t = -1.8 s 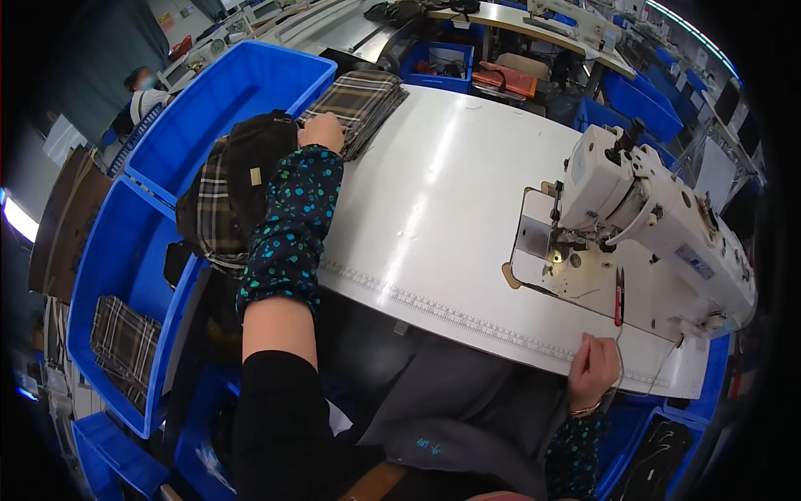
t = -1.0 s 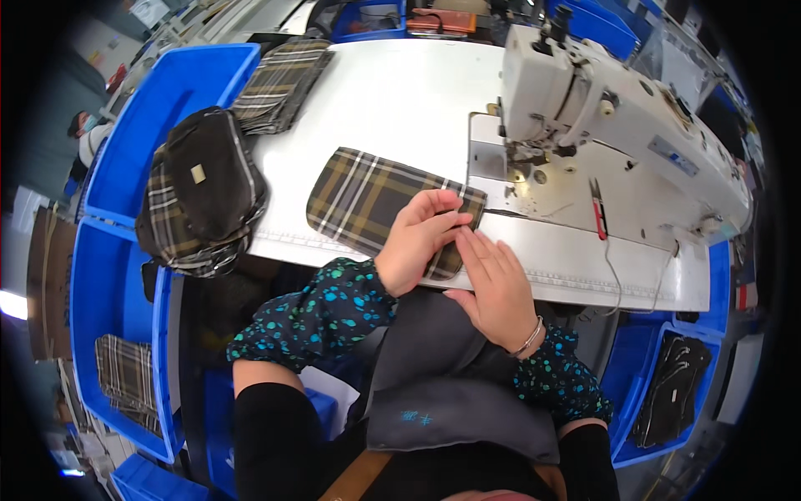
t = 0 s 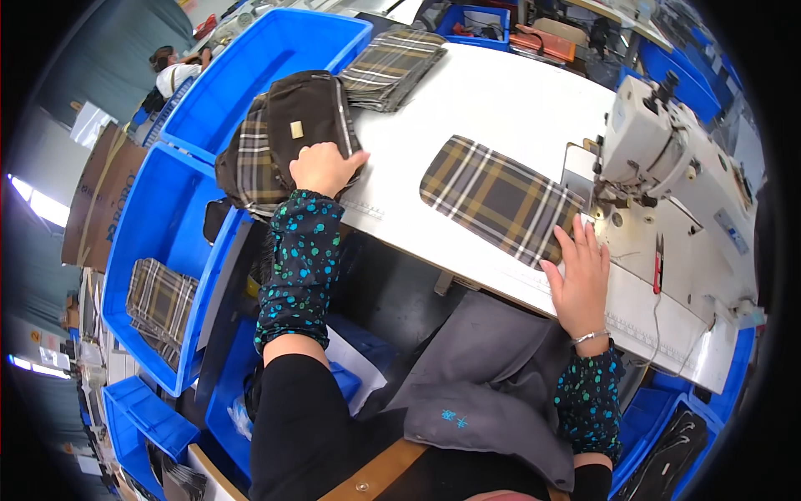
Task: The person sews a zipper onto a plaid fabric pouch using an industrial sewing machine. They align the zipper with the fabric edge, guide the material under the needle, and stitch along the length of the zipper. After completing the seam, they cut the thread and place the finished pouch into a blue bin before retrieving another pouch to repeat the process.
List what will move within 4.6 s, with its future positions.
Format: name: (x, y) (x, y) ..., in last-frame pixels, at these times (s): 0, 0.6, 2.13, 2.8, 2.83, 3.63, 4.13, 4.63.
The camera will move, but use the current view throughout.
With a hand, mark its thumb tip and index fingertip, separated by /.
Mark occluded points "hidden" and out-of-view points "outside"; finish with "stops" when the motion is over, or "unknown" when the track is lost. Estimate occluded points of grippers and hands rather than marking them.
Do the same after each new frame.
flat plaid fabric panel: (503, 200) (508, 204) (588, 237) (588, 237) (588, 237) (577, 200) (578, 199) (586, 214)
dark zippered pouch piece with label: (304, 125) (289, 98) (474, 385) (544, 377) (539, 380) (514, 196) (525, 211) (517, 221)
left hand: (360, 158)/(333, 167) (215, 113)/(219, 131) (459, 376)/(466, 373) (358, 358)/(378, 341) (356, 354)/(376, 339) (513, 170)/(501, 157) (545, 205)/(539, 183) (561, 229)/(558, 215)
right hand: (545, 263)/(560, 230) (538, 263)/(558, 229) (470, 401)/(480, 392) (624, 364)/(620, 370) (616, 373)/(618, 373) (550, 272)/(549, 259) (551, 285)/(552, 271) (551, 304)/(551, 286)

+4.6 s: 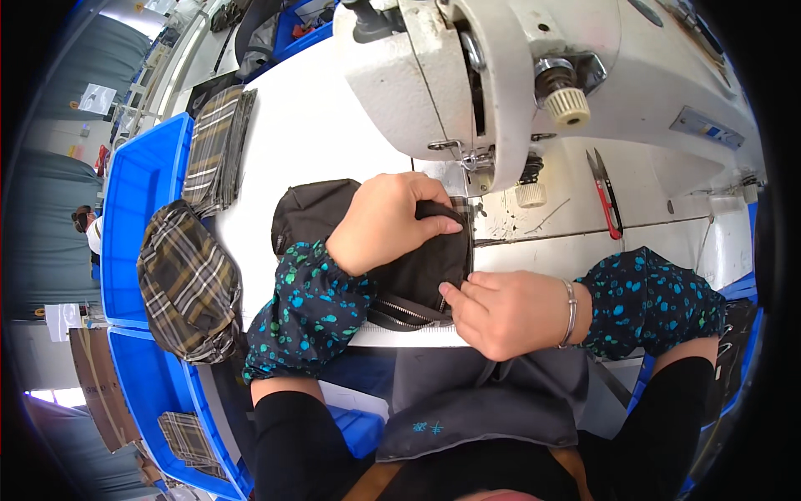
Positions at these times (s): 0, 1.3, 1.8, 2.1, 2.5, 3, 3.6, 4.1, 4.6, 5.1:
flat plaid fabric panel: (456, 210) (428, 317) (439, 317) (424, 296) (427, 282) (315, 253) (329, 262) (334, 268) (334, 241) (330, 239)
dark zippered pouch piece with label: (382, 261) (385, 256) (381, 256) (377, 234) (377, 220) (372, 202) (377, 204) (376, 208) (363, 180) (363, 180)
left hand: (450, 225)/(440, 207) (446, 200)/(435, 190) (447, 198)/(436, 189) (447, 176)/(439, 168) (452, 163)/(448, 151) (457, 237)/(445, 208) (447, 259)/(462, 234) (444, 266)/(472, 234) (454, 214)/(465, 185) (446, 228)/(465, 206)
right hand: (476, 319)/(466, 301) (474, 275)/(483, 257) (476, 274)/(481, 254) (481, 249)/(479, 229) (487, 235)/(481, 216) (487, 231)/(478, 207) (488, 289)/(482, 265) (486, 287)/(493, 272) (489, 252)/(485, 232) (481, 265)/(481, 249)

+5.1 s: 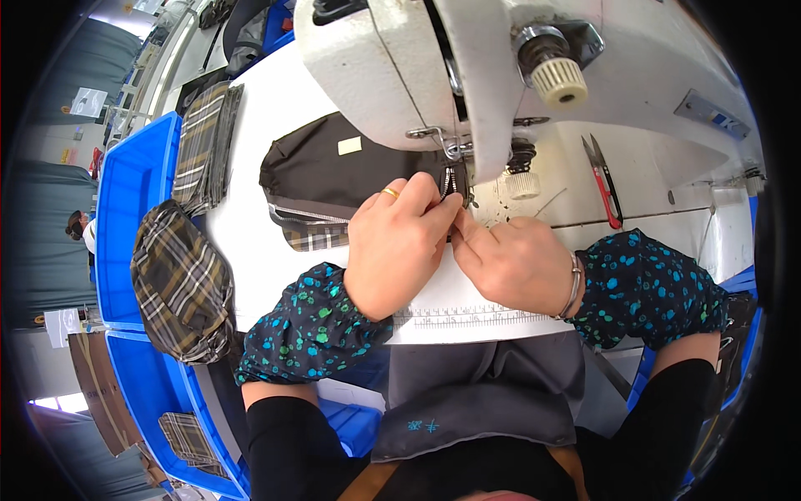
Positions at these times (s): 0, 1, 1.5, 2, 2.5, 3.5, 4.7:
flat plaid fabric panel: (315, 234) (319, 230) hidden hidden hidden (413, 303) (427, 227)
dark zippered pouch piece with label: (350, 172) (342, 169) (340, 191) (332, 192) (335, 188) (374, 241) (375, 254)
left hand: (438, 220)/(457, 196) (438, 203)/(452, 178) (433, 204)/(448, 179) (430, 197)/(445, 179) (434, 214)/(451, 182) (445, 222)/(453, 191) (344, 176)/(349, 162)
right hand: (475, 257)/(475, 241) (469, 236)/(461, 211) (470, 232)/(468, 214) (475, 228)/(463, 209) (469, 233)/(467, 215) (476, 242)/(481, 232) (466, 310)/(472, 304)

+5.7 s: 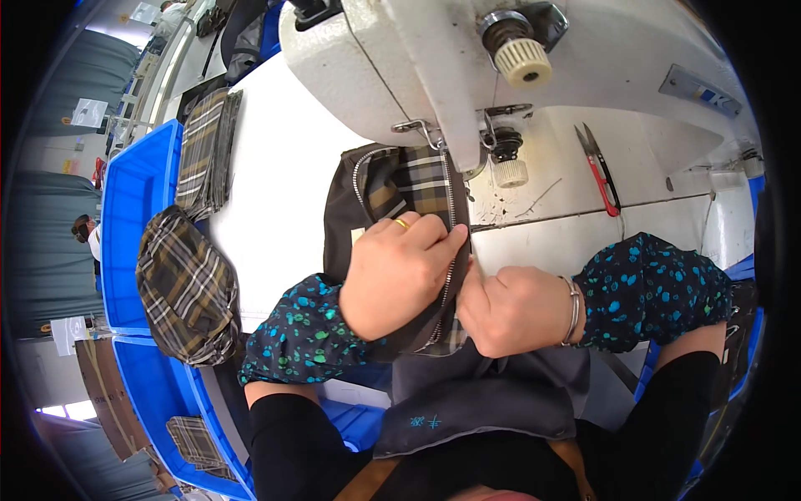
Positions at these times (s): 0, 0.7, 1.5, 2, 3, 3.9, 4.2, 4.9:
flat plaid fabric panel: (419, 194) (409, 164) (404, 150) (427, 168) (427, 175) (414, 179) (412, 173) (409, 158)
dark zippered pouch piece with label: (388, 250) (382, 215) (378, 190) (366, 181) (356, 168) (373, 195) (371, 191) (365, 174)
left hand: (445, 257)/(460, 231) (439, 215)/(453, 193) (445, 197)/(454, 187) (422, 206)/(425, 192) (410, 220)/(425, 197) (435, 251)/(455, 229) (445, 250)/(456, 232) (435, 218)/(454, 204)
right hand: (478, 305)/(476, 281) (481, 271)/(481, 245) (474, 252)/(475, 230) (474, 219)/(465, 201) (479, 210)/(485, 209) (486, 279)/(483, 254) (484, 285)/(482, 258) (473, 257)/(467, 235)

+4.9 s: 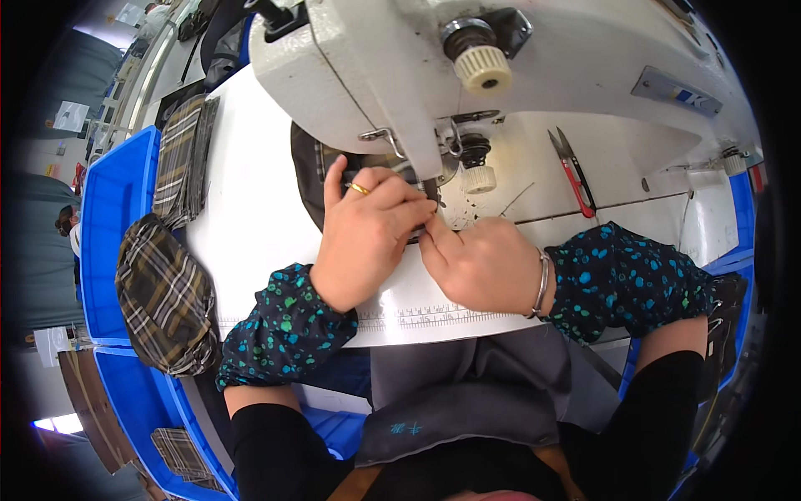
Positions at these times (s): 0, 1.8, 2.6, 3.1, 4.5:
flat plaid fabric panel: (382, 165) (351, 164) (347, 156) (342, 154) (315, 175)
dark zippered pouch piece with label: (338, 182) (312, 182) (305, 186) (313, 180) (318, 223)
left hand: (408, 224)/(427, 210) (413, 207)/(423, 172) (390, 213)/(410, 183) (394, 216)/(410, 180) (401, 228)/(427, 201)
right hand: (447, 261)/(440, 240) (447, 217)/(450, 213) (444, 237)/(420, 217) (435, 244)/(421, 230) (442, 256)/(449, 246)

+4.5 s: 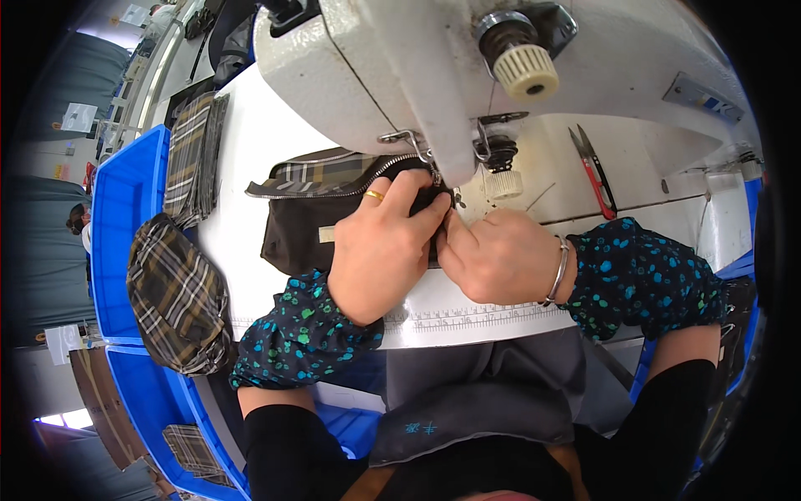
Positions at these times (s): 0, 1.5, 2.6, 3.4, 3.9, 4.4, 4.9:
flat plaid fabric panel: (328, 173) (310, 173) (310, 178) (312, 185) (314, 190) (316, 178) (316, 168)
dark zippered pouch piece with label: (332, 223) (325, 224) (333, 218) (316, 219) (324, 234) (329, 223) (329, 212)
left hand: (418, 228)/(444, 200) (426, 212)/(436, 182) (426, 218)/(446, 174) (408, 208)/(432, 176) (423, 229)/(453, 193) (427, 220)/(441, 182) (418, 211)/(442, 170)
right hand: (459, 257)/(466, 247) (460, 239)/(469, 227) (476, 233)/(461, 210) (452, 250)/(459, 233) (464, 264)/(460, 237) (466, 247)/(464, 227) (465, 237)/(459, 213)

